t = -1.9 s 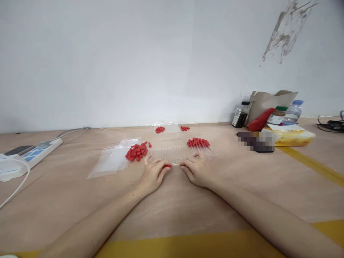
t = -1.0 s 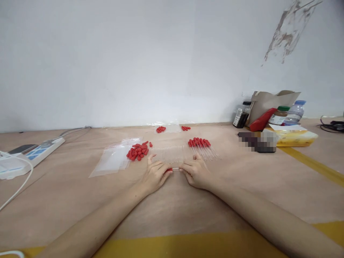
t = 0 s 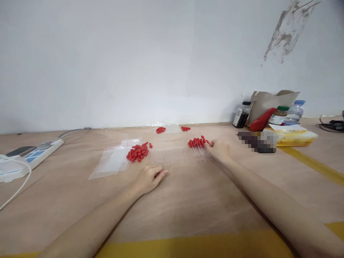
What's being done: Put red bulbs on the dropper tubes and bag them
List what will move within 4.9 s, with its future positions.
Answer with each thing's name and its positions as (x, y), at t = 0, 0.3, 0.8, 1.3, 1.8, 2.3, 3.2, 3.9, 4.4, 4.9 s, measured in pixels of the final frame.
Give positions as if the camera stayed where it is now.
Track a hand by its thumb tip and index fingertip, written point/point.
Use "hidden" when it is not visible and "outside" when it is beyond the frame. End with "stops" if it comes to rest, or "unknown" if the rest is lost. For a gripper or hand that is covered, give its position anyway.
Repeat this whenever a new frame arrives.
red rubber bulb: (150, 145) (150, 145) (150, 145) (152, 146) (164, 151) (168, 166) (170, 172) (170, 172) (185, 143) (187, 144)
clear dropper tube: hidden hidden hidden (185, 150) (186, 157) (180, 165) (179, 169) (179, 172) (192, 151) (190, 152)
left hand: (166, 171)/(161, 178) (163, 169)/(167, 166) (158, 163)/(158, 164) (154, 144)/(149, 145) (162, 152)/(160, 153) (168, 167)/(171, 164) (173, 172)/(174, 172) (173, 173)/(174, 172) (164, 169)/(163, 168) (164, 169)/(165, 171)
right hand: (206, 144)/(209, 149) (206, 146)/(211, 150) (187, 152)/(188, 150) (189, 153)/(188, 152) (190, 159)/(187, 160) (185, 166)/(181, 165) (183, 168)/(178, 170) (180, 171)/(178, 173) (189, 150)/(191, 155) (189, 148)/(193, 152)

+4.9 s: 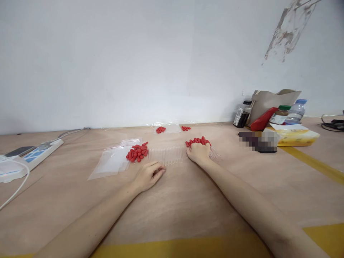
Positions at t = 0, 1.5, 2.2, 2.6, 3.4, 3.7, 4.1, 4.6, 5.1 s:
red rubber bulb: (145, 144) (145, 139) (167, 168) (168, 168) (170, 176) (169, 174) (171, 174) (186, 142) (188, 144)
clear dropper tube: hidden (185, 145) (179, 167) (179, 168) (179, 173) (179, 173) (180, 174) (193, 150) (191, 152)
left hand: (163, 169)/(165, 171) (150, 138)/(147, 140) (169, 170)/(172, 169) (170, 170)/(171, 167) (175, 176)/(174, 177) (174, 175)/(174, 176) (174, 175)/(175, 175) (170, 172)/(172, 173) (170, 174)/(166, 175)
right hand: (189, 148)/(193, 152) (186, 144)/(186, 150) (185, 170)/(181, 168) (185, 170)/(181, 170) (184, 172)/(182, 174) (182, 172)/(181, 176) (181, 173)/(178, 175) (192, 150)/(194, 155) (188, 148)/(193, 154)

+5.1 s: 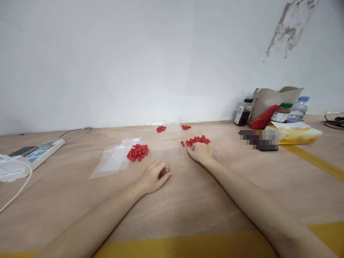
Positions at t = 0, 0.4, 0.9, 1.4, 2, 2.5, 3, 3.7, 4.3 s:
red rubber bulb: hidden hidden (133, 151) (127, 146) (168, 164) (168, 161) (169, 168) stops
clear dropper tube: hidden hidden (182, 152) (184, 145) (188, 153) (179, 161) (178, 165) (178, 169) (177, 169)
left hand: (170, 173)/(167, 174) (170, 172)/(165, 174) (141, 149)/(137, 149) (134, 144)/(133, 145) (168, 165)/(166, 165) (166, 164)/(170, 162) (170, 168)/(172, 168) (172, 172)/(172, 171) (171, 170)/(173, 170)
right hand: (188, 147)/(193, 153) (185, 152)/(187, 154) (186, 150)/(189, 152) (186, 147)/(188, 148) (192, 154)/(188, 152) (185, 163)/(180, 161) (185, 165)/(178, 164) (184, 169)/(177, 169) (178, 170)/(173, 170)

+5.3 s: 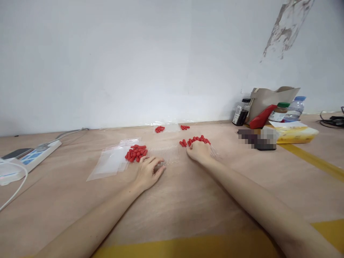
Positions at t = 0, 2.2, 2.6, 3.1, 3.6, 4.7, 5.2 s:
red rubber bulb: hidden (131, 141) (130, 136) (167, 165) (170, 166) (171, 174) (173, 171)
clear dropper tube: hidden (188, 153) (188, 156) (184, 161) (180, 166) (182, 173) (183, 171)
left hand: (164, 167)/(165, 162) (139, 143)/(134, 143) (137, 135)/(135, 136) (170, 165)/(168, 162) (171, 167)/(174, 167) (176, 175)/(176, 177) (173, 173)/(173, 165)
right hand: (190, 147)/(192, 151) (191, 157)/(191, 158) (191, 160)/(187, 157) (188, 165)/(187, 166) (185, 169)/(183, 170) (185, 173)/(183, 176) (185, 171)/(185, 173)

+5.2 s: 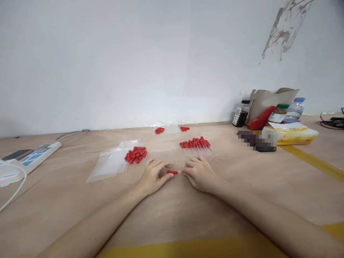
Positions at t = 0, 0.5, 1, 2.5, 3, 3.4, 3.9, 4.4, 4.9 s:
red rubber bulb: (172, 172) (190, 147) (188, 146) hidden hidden hidden hidden hidden hidden
clear dropper tube: (182, 173) (195, 153) (191, 154) hidden hidden hidden hidden hidden hidden
red rubber bulb: hidden hidden hidden (135, 147) (143, 143) (166, 174) (167, 170) (169, 175) (169, 177)
clear dropper tube: hidden hidden hidden (193, 149) (192, 155) (184, 161) (179, 169) (180, 173) (180, 175)
left hand: (172, 174)/(172, 166) (171, 176)/(167, 181) (171, 176)/(165, 181) (142, 146)/(137, 149) (142, 143)/(139, 146) (167, 176)/(168, 170) (169, 171)/(171, 171) (172, 176)/(176, 178) (172, 177)/(176, 180)
right hand: (184, 172)/(184, 175) (187, 147)/(189, 152) (184, 148)/(189, 151) (195, 152)/(193, 146) (195, 158)/(189, 156) (190, 163)/(187, 166) (185, 171)/(179, 171) (184, 173)/(177, 174) (185, 175)/(180, 176)

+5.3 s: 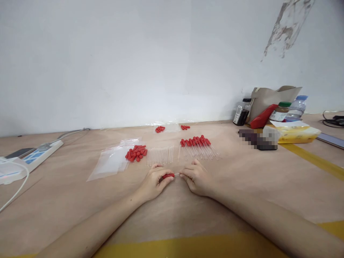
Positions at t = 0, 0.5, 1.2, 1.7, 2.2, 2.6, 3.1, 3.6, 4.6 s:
red rubber bulb: (169, 176) (171, 174) (189, 141) hidden hidden hidden hidden hidden hidden
clear dropper tube: (180, 175) (182, 172) (194, 149) hidden hidden hidden hidden hidden hidden
red rubber bulb: hidden hidden hidden hidden hidden (135, 143) (141, 132) (167, 163) (170, 174)
clear dropper tube: hidden hidden hidden (177, 152) (187, 155) (195, 159) (197, 157) (182, 158) (180, 172)
left hand: (173, 177)/(175, 178) (172, 176)/(172, 167) (165, 173)/(160, 177) (166, 173)/(161, 177) (137, 142)/(136, 143) (139, 144)/(135, 146) (143, 133)/(140, 137) (168, 166)/(170, 164) (173, 175)/(175, 177)
right hand: (182, 175)/(180, 178) (183, 174)/(184, 175) (189, 145)/(194, 149) (178, 152)/(182, 151) (190, 156)/(192, 157) (200, 163)/(201, 165) (202, 162)/(202, 165) (188, 161)/(184, 161) (185, 171)/(182, 173)

